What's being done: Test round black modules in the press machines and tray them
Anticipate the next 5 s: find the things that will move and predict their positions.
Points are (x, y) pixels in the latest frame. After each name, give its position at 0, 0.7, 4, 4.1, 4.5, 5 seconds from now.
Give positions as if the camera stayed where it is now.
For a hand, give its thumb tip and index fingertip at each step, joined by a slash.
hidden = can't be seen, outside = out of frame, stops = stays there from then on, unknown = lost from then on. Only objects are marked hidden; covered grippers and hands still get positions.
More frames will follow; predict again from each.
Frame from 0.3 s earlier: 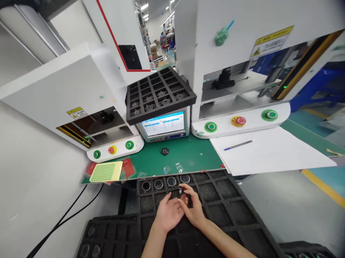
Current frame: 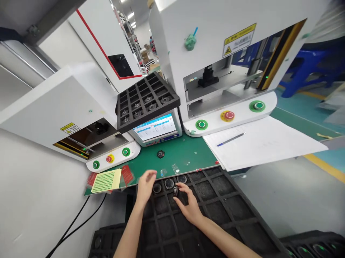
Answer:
round black watch module: (176, 191) (174, 192) hidden hidden (169, 189) (167, 148)
round black watch module: (161, 154) (161, 153) (149, 155) stops
left hand: (159, 176)/(159, 175) (164, 153)/(161, 151) (148, 151)/(147, 150) stops

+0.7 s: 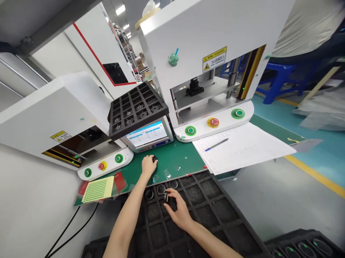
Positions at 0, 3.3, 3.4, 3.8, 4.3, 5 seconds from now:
round black watch module: (166, 198) hidden hidden (161, 196) (160, 154) (162, 154)
round black watch module: (154, 159) (142, 161) (142, 161) (143, 162) (144, 162) (147, 162)
left hand: (157, 159)/(154, 157) (141, 157)/(140, 156) (141, 157)/(140, 157) (142, 158)/(141, 157) (143, 158)/(142, 157) (145, 158)/(144, 157)

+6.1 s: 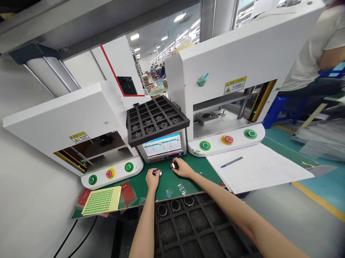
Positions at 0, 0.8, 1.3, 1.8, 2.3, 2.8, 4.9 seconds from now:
round black watch module: hidden hidden (114, 148) (109, 149) (145, 185) hidden (145, 184)
round black watch module: (206, 115) (206, 115) (206, 115) (208, 114) (217, 143) hidden (217, 170)
left hand: (158, 168)/(156, 167) (139, 165)/(138, 164) (117, 147)/(115, 144) (118, 151)/(117, 145) (146, 185)/(148, 179) (157, 173)/(157, 169) unknown
right hand: (171, 167)/(170, 162) (185, 173)/(182, 170) (209, 132)/(211, 133) (205, 111)/(205, 110) (212, 144)/(214, 141) (193, 170)/(191, 167) unknown

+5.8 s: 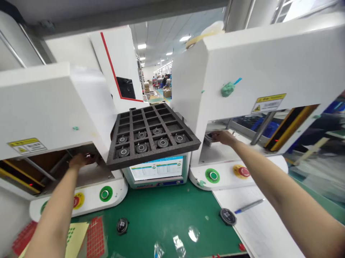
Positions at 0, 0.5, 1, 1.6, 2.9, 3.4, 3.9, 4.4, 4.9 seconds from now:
round black watch module: (89, 156) (76, 164) (76, 164) hidden hidden hidden hidden hidden hidden
round black watch module: (122, 226) (120, 233) (129, 249) hidden hidden outside outside outside outside
clear protective film: (179, 246) (179, 246) (179, 246) (179, 246) (179, 246) (179, 246) (178, 243) outside hidden
left hand: (86, 144)/(83, 146) (122, 240)/(125, 228) outside unknown

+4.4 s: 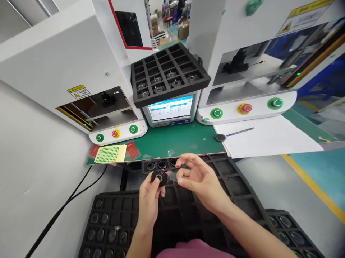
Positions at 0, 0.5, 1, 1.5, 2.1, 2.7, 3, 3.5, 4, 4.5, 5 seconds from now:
round black watch module: (159, 178) (165, 179) (164, 178) (164, 181) (170, 183) (170, 182) (170, 182) (173, 180) (178, 175) (201, 161) (211, 157)
clear protective film: (172, 176) (169, 191) (172, 179) (170, 192) (173, 184) (172, 183) (171, 183) (175, 182) hidden hidden hidden
left hand: (161, 175)/(165, 176) (159, 176)/(168, 171) (167, 176)/(168, 170) (153, 180)/(167, 172) (169, 182)/(172, 173) (174, 184)/(173, 173) (172, 181)/(173, 173) (175, 180)/(177, 173) (182, 174)/(178, 173) (200, 162)/(204, 163) (213, 161)/(210, 161)
right hand: (179, 181)/(182, 160) (176, 200)/(181, 182) (178, 178)/(187, 172) (175, 185)/(185, 174) (177, 178)/(186, 171) (173, 182)/(183, 171) (177, 181)/(184, 170) (181, 179)/(189, 171) (173, 174)/(173, 171) (169, 183)/(170, 178) (174, 179)/(173, 174)

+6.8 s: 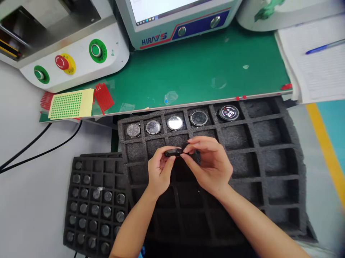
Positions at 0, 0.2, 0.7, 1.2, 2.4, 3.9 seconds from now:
round black watch module: (174, 153) (175, 154) (174, 152) (174, 153) (176, 151) (155, 155)
clear film with blue tab: (171, 97) (171, 97) (171, 97) (171, 97) (171, 97) (164, 157)
left hand: (175, 155)/(177, 150) (176, 156)/(180, 150) (177, 155)/(179, 149) (175, 154)/(177, 150) (179, 153)/(177, 148) (155, 154)/(158, 152)
right hand: (184, 154)/(191, 149) (186, 155)/(192, 148) (185, 154)/(196, 148) (186, 154)/(192, 150) (191, 150)/(192, 149) (162, 156)/(173, 140)

